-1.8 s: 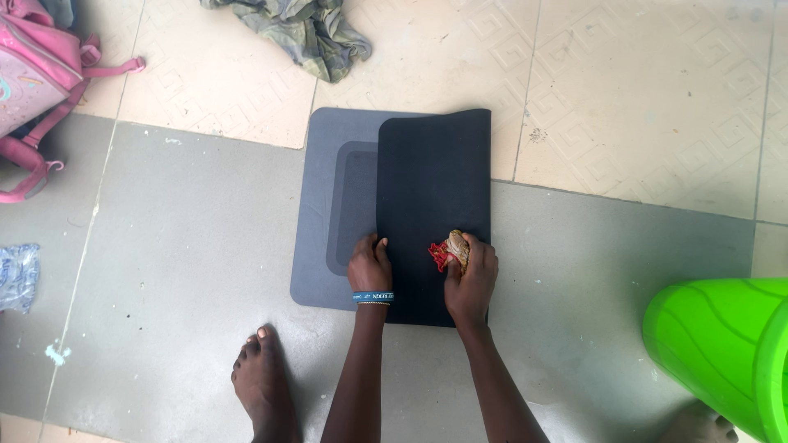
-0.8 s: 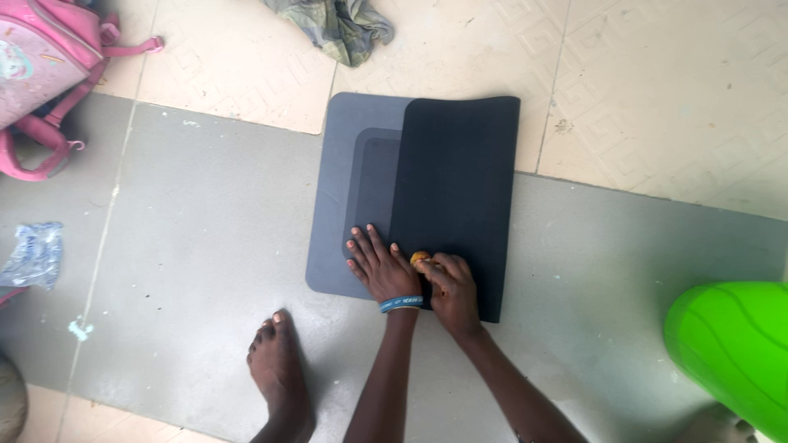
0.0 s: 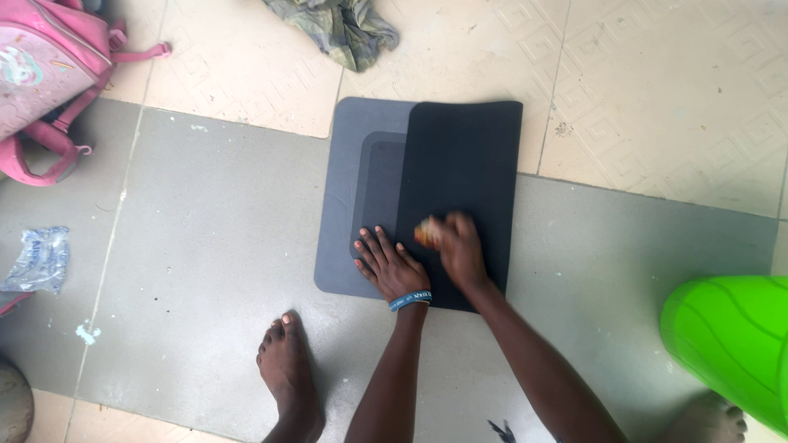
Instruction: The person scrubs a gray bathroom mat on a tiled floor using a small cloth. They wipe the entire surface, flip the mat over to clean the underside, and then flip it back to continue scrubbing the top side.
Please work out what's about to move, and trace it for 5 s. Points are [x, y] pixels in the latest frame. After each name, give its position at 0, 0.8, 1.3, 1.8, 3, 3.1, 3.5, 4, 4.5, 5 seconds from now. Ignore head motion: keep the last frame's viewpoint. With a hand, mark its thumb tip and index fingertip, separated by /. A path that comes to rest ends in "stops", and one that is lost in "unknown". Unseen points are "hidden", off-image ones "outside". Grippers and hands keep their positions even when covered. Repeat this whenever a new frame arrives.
small red and yellow cloth: [428, 231] [417, 179] [404, 224] [410, 234] [407, 195] [402, 219] [417, 162] [412, 228] [450, 265] [459, 183]
left hand: [398, 244]/[374, 228] [395, 247]/[375, 231] [397, 250]/[381, 227] [399, 251]/[394, 231] stops
right hand: [442, 239]/[433, 219] [424, 182]/[422, 164] [418, 228]/[410, 211] [418, 235]/[414, 219] [421, 200]/[413, 188] [416, 226]/[411, 214] [428, 163]/[429, 148] [427, 232]/[424, 212] [459, 271]/[461, 258] [463, 202]/[474, 169]

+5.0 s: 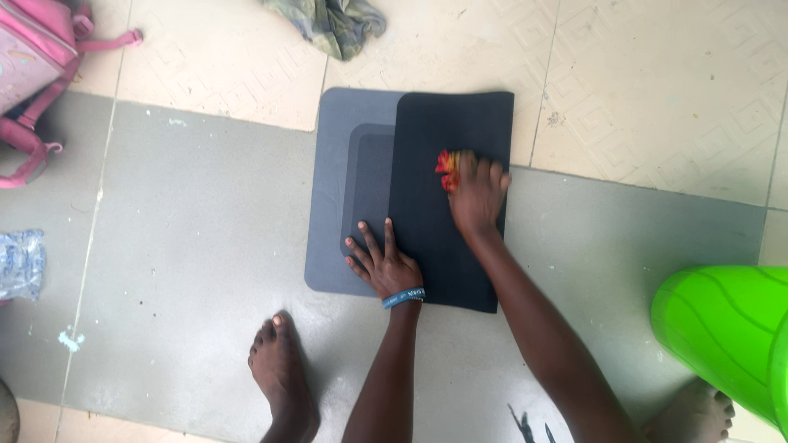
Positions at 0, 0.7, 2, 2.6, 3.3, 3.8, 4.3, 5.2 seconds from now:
small red and yellow cloth: [452, 170] [486, 173] [477, 179] [412, 332] [407, 325] [388, 283] [409, 214] [463, 350]
left hand: [391, 248]/[386, 220] [391, 250]/[387, 221] [392, 245]/[387, 222] [430, 194]/[372, 138] [430, 189]/[371, 130] [428, 190]/[370, 131] [425, 192]/[369, 132] [422, 192]/[388, 166]
right hand: [457, 189]/[468, 155] [500, 181]/[509, 160] [488, 185]/[491, 174] [420, 318]/[418, 313] [411, 314]/[408, 295] [393, 302]/[385, 277] [392, 233]/[401, 225] [454, 348]/[460, 335]

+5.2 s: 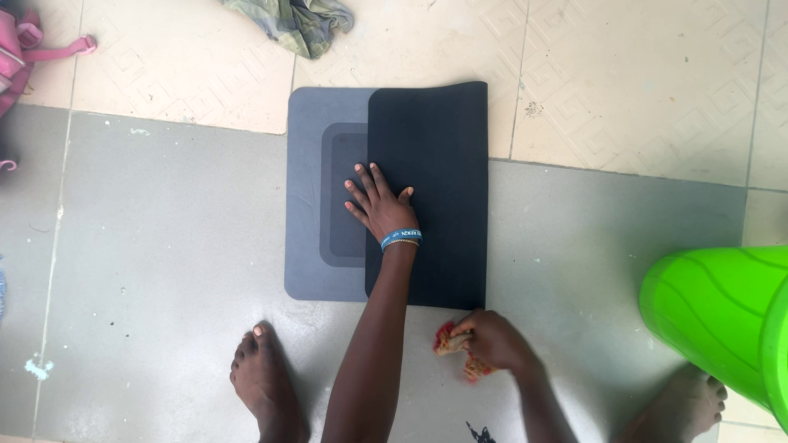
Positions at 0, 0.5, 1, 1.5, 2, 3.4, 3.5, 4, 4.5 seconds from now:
gray bathroom mat with black underside: [388, 196] [388, 196] [388, 196] [388, 196] [388, 196] [388, 196] [388, 196] [406, 216] [461, 196]
small red and yellow cloth: [461, 346] [453, 175] [426, 129] [435, 92] [446, 50] [474, 115] [489, 114] [497, 270] [613, 247]
left hand: [409, 191]/[373, 168] [442, 203]/[392, 177] [457, 210]/[391, 176] [455, 209]/[389, 174] [454, 212]/[388, 178] [428, 197]/[383, 184] [428, 196]/[373, 187] [442, 238]/[422, 225] [553, 220]/[552, 210]
right hand: [451, 344]/[457, 331] [470, 181]/[461, 166] [445, 142]/[439, 133] [463, 104]/[449, 87] [465, 70]/[455, 51] [485, 140]/[485, 113] [503, 141]/[501, 119] [502, 272]/[503, 259] [621, 235]/[621, 229]

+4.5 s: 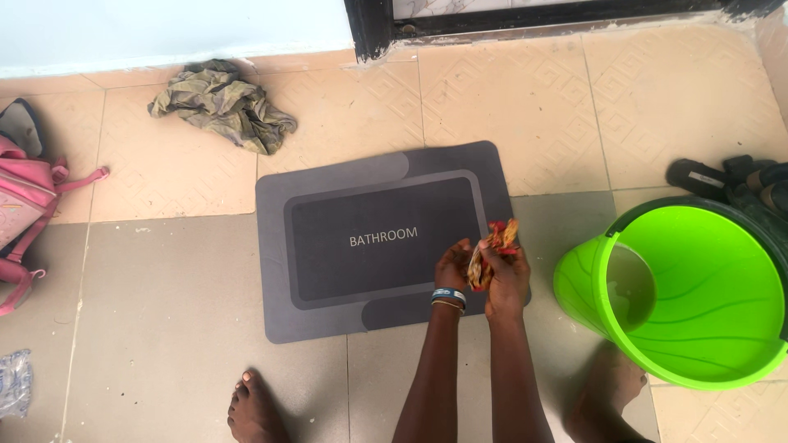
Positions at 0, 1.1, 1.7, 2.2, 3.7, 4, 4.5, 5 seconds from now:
small red and yellow cloth: [491, 252] [453, 244] [444, 242] [453, 254] [416, 269] [417, 197] [431, 284] [411, 312]
left hand: [466, 246]/[468, 240] [422, 240]/[412, 232] [426, 227]/[430, 231] [421, 236]/[418, 233] [386, 257]/[356, 251] [384, 263]/[360, 255] [378, 258]/[340, 251] [377, 256]/[338, 249]
right hand: [492, 242]/[495, 238] [468, 218]/[460, 215] [468, 223]/[463, 225] [466, 223]/[453, 235] [418, 271]/[415, 256] [420, 202]/[418, 189] [429, 290]/[432, 278] [411, 316]/[409, 304]

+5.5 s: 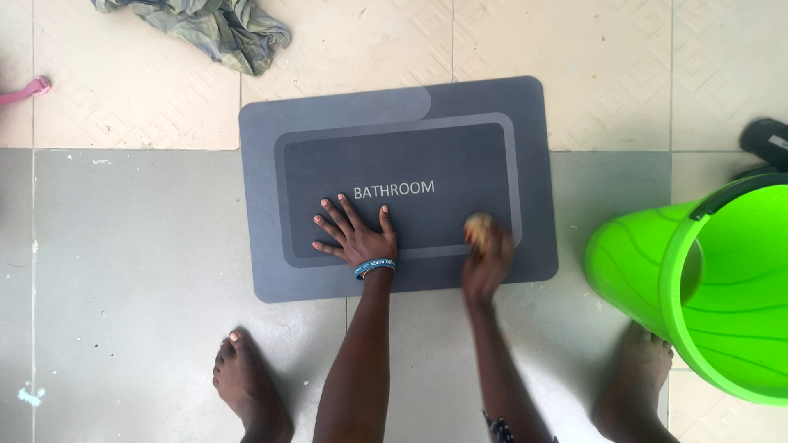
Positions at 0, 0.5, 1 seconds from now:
small red and yellow cloth: [479, 230] [517, 234] [430, 194]
right hand: [477, 242]/[491, 228] [512, 228]/[522, 225] [429, 209]/[424, 188]

